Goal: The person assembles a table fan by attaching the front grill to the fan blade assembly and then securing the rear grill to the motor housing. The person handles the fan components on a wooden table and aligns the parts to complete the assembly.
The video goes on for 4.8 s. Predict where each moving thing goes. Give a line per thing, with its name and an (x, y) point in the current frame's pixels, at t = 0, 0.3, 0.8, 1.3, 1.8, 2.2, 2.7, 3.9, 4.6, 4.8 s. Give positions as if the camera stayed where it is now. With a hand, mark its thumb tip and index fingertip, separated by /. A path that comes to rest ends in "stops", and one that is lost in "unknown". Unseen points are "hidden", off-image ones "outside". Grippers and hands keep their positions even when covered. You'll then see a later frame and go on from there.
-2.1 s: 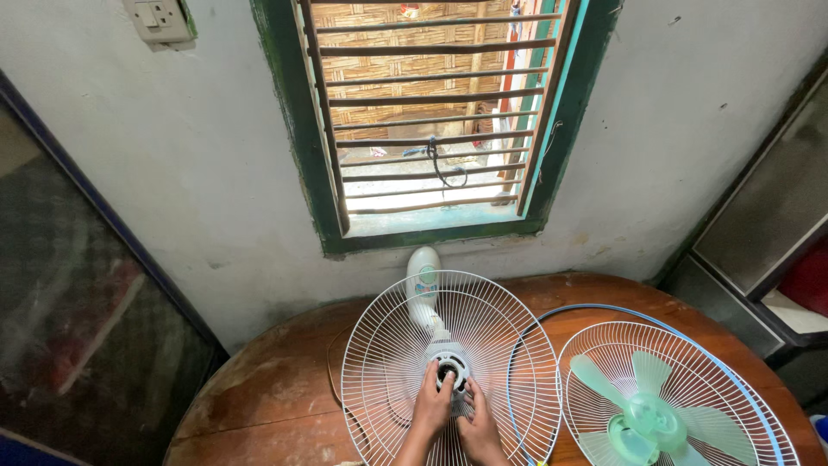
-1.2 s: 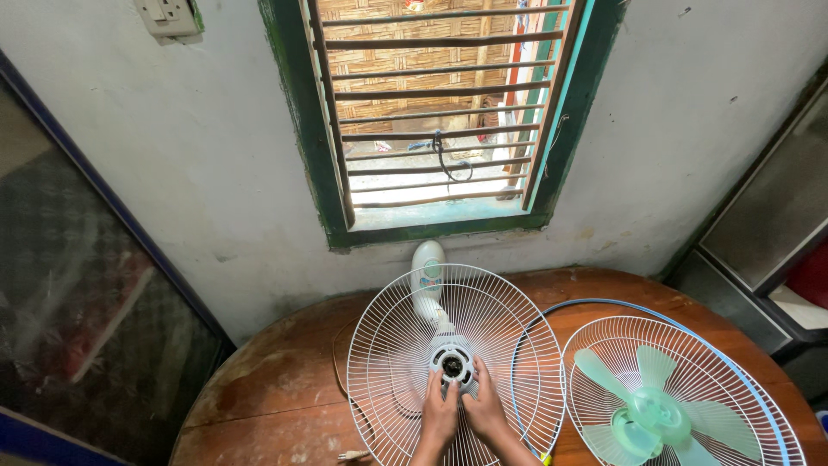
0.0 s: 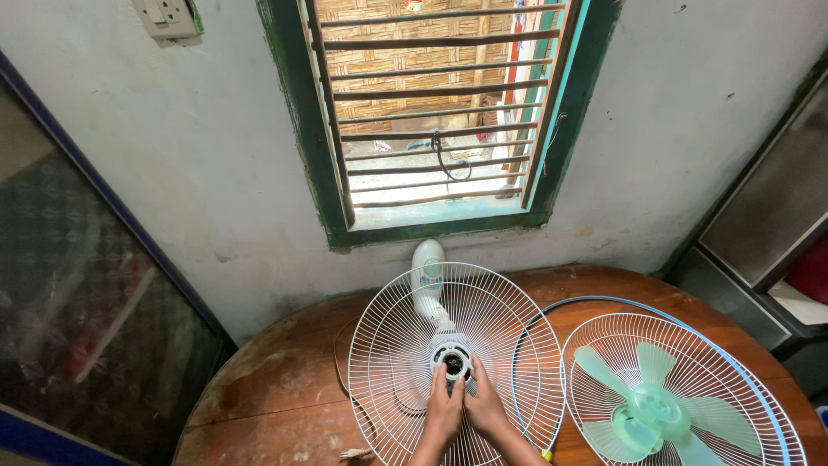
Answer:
left hand: (459, 376)/(441, 364) (453, 361)/(434, 346) (460, 368)/(443, 354) (457, 378)/(442, 366) (462, 364)/(445, 344) (462, 380)/(444, 364) (461, 366)/(438, 348) (461, 378)/(444, 367) (453, 364)/(432, 354) (458, 359)/(438, 344)
right hand: (458, 384)/(473, 353) (465, 409)/(478, 371) (460, 392)/(472, 356) (459, 394)/(474, 361) (461, 409)/(470, 368) (457, 386)/(470, 353) (461, 410)/(476, 371) (457, 387)/(473, 356) (454, 403)/(469, 365) (456, 407)/(471, 367)

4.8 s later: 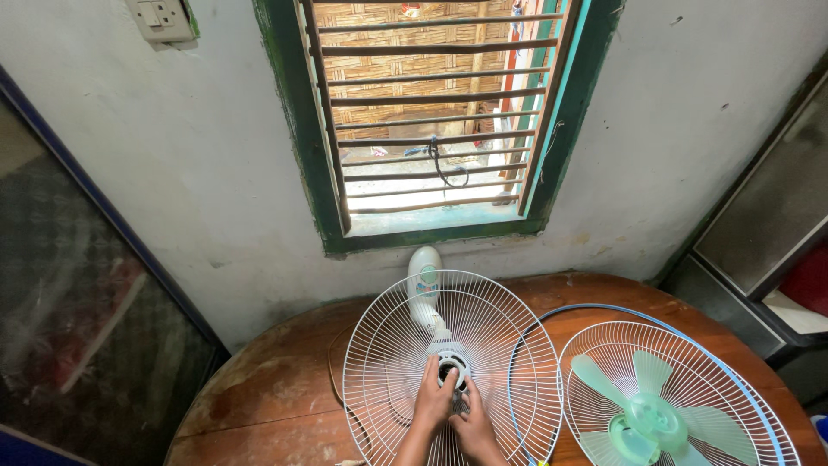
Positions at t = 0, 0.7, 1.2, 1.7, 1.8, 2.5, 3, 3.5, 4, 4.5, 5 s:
left hand: (455, 368)/(434, 353) (452, 390)/(440, 379) (447, 370)/(428, 359) (451, 383)/(438, 375) (451, 389)/(441, 380) (447, 367)/(432, 356) (448, 377)/(433, 367) (446, 366)/(428, 355) (448, 368)/(434, 362) (449, 377)/(433, 369) (455, 369)/(440, 359)
right hand: (453, 417)/(468, 376) (453, 392)/(463, 360) (459, 421)/(471, 382) (455, 405)/(468, 366) (453, 395)/(469, 366) (451, 426)/(467, 384) (457, 407)/(468, 367) (455, 421)/(469, 382) (453, 410)/(465, 370) (455, 402)/(468, 363) (446, 412)/(465, 376)

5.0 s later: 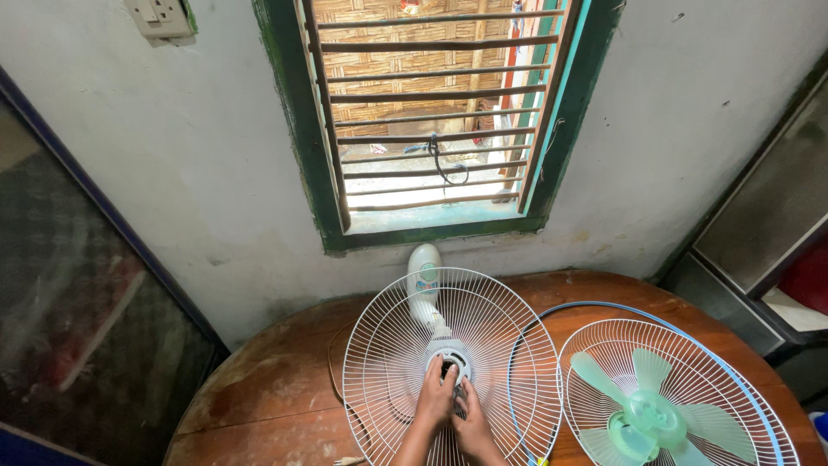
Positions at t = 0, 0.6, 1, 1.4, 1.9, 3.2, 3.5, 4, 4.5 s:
right hand: (445, 409)/(464, 373) (454, 398)/(468, 361) (458, 414)/(470, 374) (453, 410)/(466, 373) (452, 402)/(467, 367) (457, 399)/(468, 368) (458, 399)/(468, 367) (459, 395)/(469, 361) (461, 387)/(471, 354)

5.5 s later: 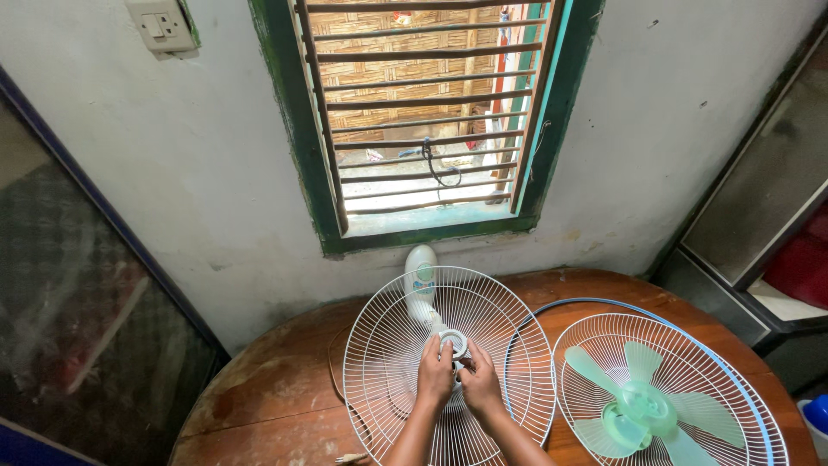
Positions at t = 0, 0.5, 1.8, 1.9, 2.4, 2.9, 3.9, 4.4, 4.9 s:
white plastic locking ring nut: (452, 344) (472, 340) (569, 359) (576, 360) (603, 371) (624, 384) (644, 406) stops
left hand: (446, 341)/(437, 336) (467, 338)/(455, 332) (558, 355)/(544, 343) (566, 357)/(551, 345) (597, 365)/(582, 352) (618, 376)/(603, 364) (634, 397)/(621, 386) (632, 405)/(619, 390) (634, 410)/(621, 392)
right hand: (461, 368)/(470, 339) (480, 367)/(490, 337) (570, 384)/(583, 359) (579, 389)/(589, 363) (604, 401)/(617, 374) (623, 417)/(638, 392) (642, 437)/(659, 414) stops

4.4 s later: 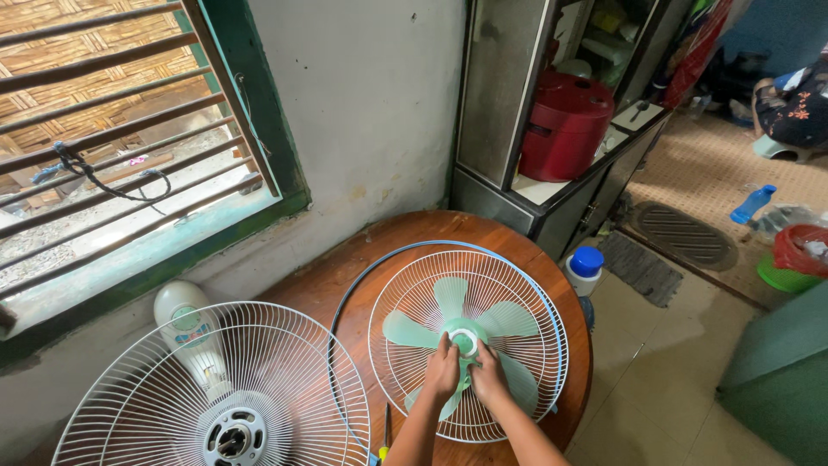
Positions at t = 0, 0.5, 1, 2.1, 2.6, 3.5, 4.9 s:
left hand: (455, 345)/(445, 331) (459, 346)/(447, 332) (454, 347)/(443, 332) (420, 323)/(411, 309) (388, 325)/(381, 306) (302, 353)/(295, 333) outside/(182, 451)
right hand: (471, 365)/(481, 339) (472, 365)/(480, 337) (474, 365)/(484, 337) (453, 335)/(464, 311) (425, 335)/(437, 308) (350, 352)/(363, 319) (268, 415)/(281, 376)

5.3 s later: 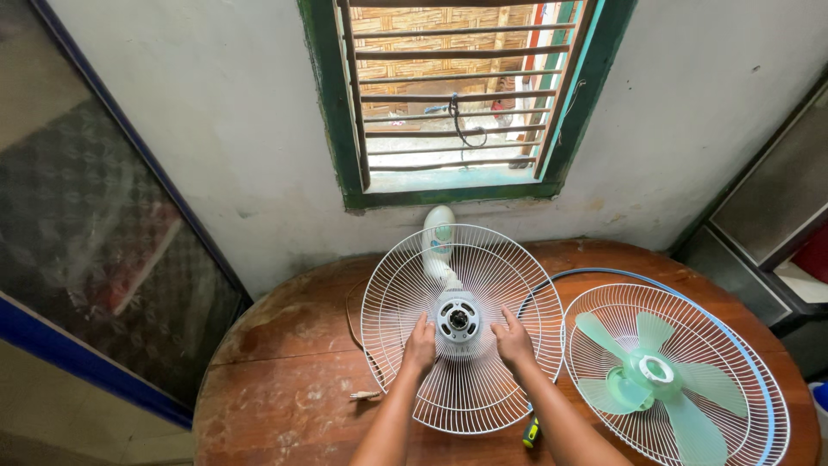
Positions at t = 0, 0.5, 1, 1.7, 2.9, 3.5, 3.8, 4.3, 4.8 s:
left hand: (430, 324)/(421, 314) (441, 325)/(434, 315) (446, 329)/(437, 319) (446, 333)/(437, 323) (457, 353)/(447, 321) (454, 354)/(445, 319) (434, 341)/(422, 312) (385, 317)/(370, 288) (369, 331)/(355, 309)
right hand: (493, 323)/(505, 307) (491, 327)/(502, 310) (493, 334)/(503, 317) (489, 335)/(500, 318) (466, 349)/(474, 311) (470, 347)/(477, 311) (479, 341)/(494, 311) (517, 321)/(534, 293) (554, 312)/(568, 292)

